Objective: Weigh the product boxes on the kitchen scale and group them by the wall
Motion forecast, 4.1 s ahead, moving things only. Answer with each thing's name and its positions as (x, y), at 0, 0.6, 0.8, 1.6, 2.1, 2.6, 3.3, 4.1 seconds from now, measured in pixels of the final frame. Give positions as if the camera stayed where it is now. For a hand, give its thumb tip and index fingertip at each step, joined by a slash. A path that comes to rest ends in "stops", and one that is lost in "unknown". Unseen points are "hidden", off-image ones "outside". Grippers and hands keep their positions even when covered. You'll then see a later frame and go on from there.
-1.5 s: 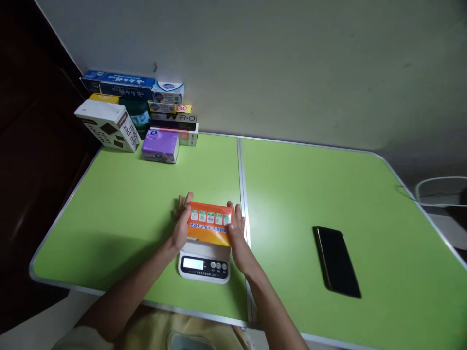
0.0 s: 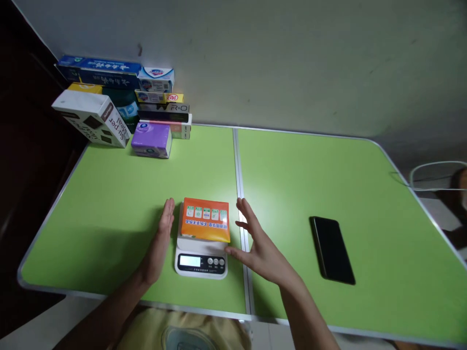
orange packet: (206, 219) (259, 172) (288, 132) (285, 126) (280, 129) stops
purple tissue pack: (152, 139) (152, 139) (152, 139) (152, 139) (152, 139) (161, 149) (206, 226) (206, 226)
left hand: (166, 221)/(170, 197) (256, 189)/(246, 148) (280, 143)/(278, 111) (283, 132)/(280, 108) (163, 157)/(158, 143) (152, 177)/(141, 155) (153, 263)/(141, 218) (153, 270)/(150, 222)
right hand: (228, 246)/(244, 200) (274, 193)/(281, 154) (297, 141)/(300, 123) (292, 128)/(309, 115) (194, 167)/(191, 158) (173, 162)/(167, 141) (270, 251)/(276, 223) (246, 254)/(245, 226)

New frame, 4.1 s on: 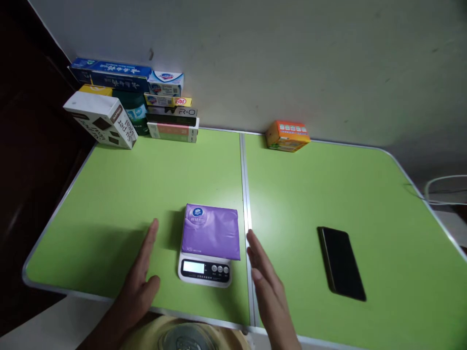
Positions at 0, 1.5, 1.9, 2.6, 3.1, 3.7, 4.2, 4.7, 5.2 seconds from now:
purple tissue pack: (211, 232) (328, 136) (323, 138) stops
large white Super Meal box: (102, 121) (102, 121) (102, 121) (107, 125) (139, 151) (220, 219) (219, 223) (219, 223) (277, 210)
left hand: (157, 276)/(155, 226) (333, 164)/(337, 138) (278, 181)/(292, 161) (99, 140)/(74, 124) (127, 173)/(113, 151) (183, 273)/(176, 228) (125, 238)/(95, 202) (156, 246)/(136, 199) (258, 230)/(241, 186)
right hand: (252, 264)/(251, 234) (343, 142)/(341, 142) (302, 162)/(296, 154) (124, 146)/(131, 126) (142, 170)/(144, 134) (245, 283)/(257, 234) (320, 282)/(338, 239) (267, 254)/(261, 216) (313, 238)/(304, 201)

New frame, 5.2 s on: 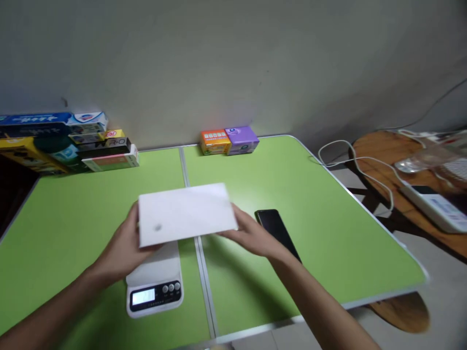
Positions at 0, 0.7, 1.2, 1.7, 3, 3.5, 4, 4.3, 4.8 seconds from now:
large white Super Meal box: (186, 214) (305, 141) (282, 122) (283, 125) (280, 128) stops
white and blue soap box: (88, 122) (88, 122) (88, 122) (88, 122) (90, 127) (142, 236) (147, 257) stops
left hand: (168, 237)/(157, 201) (287, 160)/(280, 137) (263, 153)/(267, 137) (250, 157)/(257, 143) (83, 150)/(73, 134) (122, 274)/(122, 243) (116, 289)/(117, 256) (86, 277)/(84, 248) (127, 270)/(128, 236)
right hand: (215, 229)/(207, 200) (299, 148)/(307, 149) (274, 128)/(282, 126) (264, 137)/(271, 132) (94, 121)/(99, 123) (146, 247)/(152, 218) (164, 269)/(166, 232) (185, 252)/(185, 220) (168, 267)/(160, 252)

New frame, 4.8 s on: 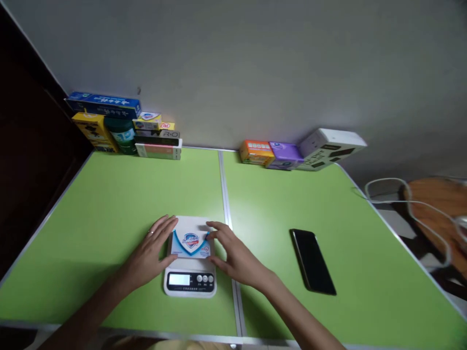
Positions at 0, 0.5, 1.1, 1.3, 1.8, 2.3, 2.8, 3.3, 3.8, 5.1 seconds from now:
white and blue soap box: (191, 243) (230, 222) (270, 142) (267, 139) (264, 139) stops
white and yellow soap box: (147, 120) (147, 120) (147, 120) (147, 120) (147, 120) (147, 120) (149, 118) (156, 123) (183, 185) (192, 243)
left hand: (172, 250)/(179, 219) (218, 229)/(226, 207) (263, 149)/(270, 137) (261, 143)/(263, 136) (256, 144)/(256, 133) (214, 194)/(218, 191) (147, 135)/(144, 117) (150, 141)/(140, 123) (165, 200)/(167, 177) (177, 255)/(183, 230)
right hand: (213, 257)/(207, 242) (252, 238)/(248, 224) (282, 153)/(278, 142) (276, 147)/(271, 137) (272, 146)/(267, 136) (218, 193)/(207, 196) (160, 127)/(157, 118) (161, 131)/(159, 119) (191, 196)/(188, 178) (209, 259)/(199, 229)

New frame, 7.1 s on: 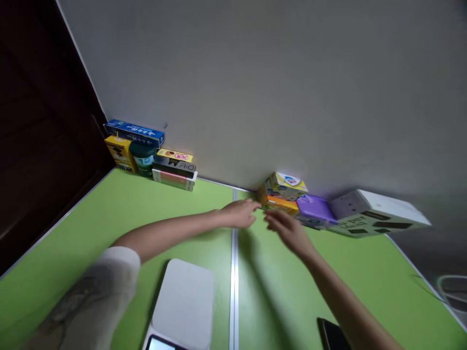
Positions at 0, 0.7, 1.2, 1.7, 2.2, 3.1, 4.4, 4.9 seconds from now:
silver R&O toothpaste box: (175, 167) (176, 167) (182, 223) (180, 293) (180, 293) (293, 254) (289, 221) (290, 221)
left hand: (255, 219)/(263, 213) (162, 179)/(154, 163) (156, 229)/(152, 199) (138, 300)/(144, 251) (138, 297)/(147, 255) (265, 255)/(265, 239) (270, 220)/(267, 210) (271, 221)/(265, 206)
right hand: (266, 215)/(262, 215) (190, 175)/(193, 161) (205, 241)/(207, 224) (226, 322)/(229, 279) (225, 329)/(223, 289) (319, 276)/(317, 261) (304, 233)/(305, 225) (305, 232)/(305, 225)

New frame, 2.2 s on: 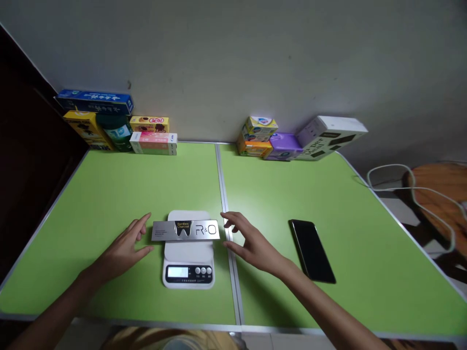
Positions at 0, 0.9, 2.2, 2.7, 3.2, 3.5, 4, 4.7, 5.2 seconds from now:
silver R&O toothpaste box: (185, 230) (271, 179) (267, 158) stops
pink and white toothpaste box: (154, 140) (154, 140) (154, 140) (154, 140) (154, 140) (154, 140) (154, 140) (180, 190) (193, 229)
left hand: (151, 245)/(149, 215) (249, 186)/(248, 175) (251, 162)/(247, 154) (252, 162)/(245, 151) (245, 169)/(244, 159) (227, 221)/(225, 219) (151, 154)/(154, 141) (157, 203)/(158, 184) (163, 246)/(168, 210)
right hand: (226, 241)/(219, 215) (291, 189)/(289, 180) (280, 164)/(280, 158) (280, 164)/(280, 159) (286, 162)/(290, 156) (228, 210)/(225, 215) (177, 150)/(179, 137) (202, 196)/(200, 180) (227, 242)/(224, 211)

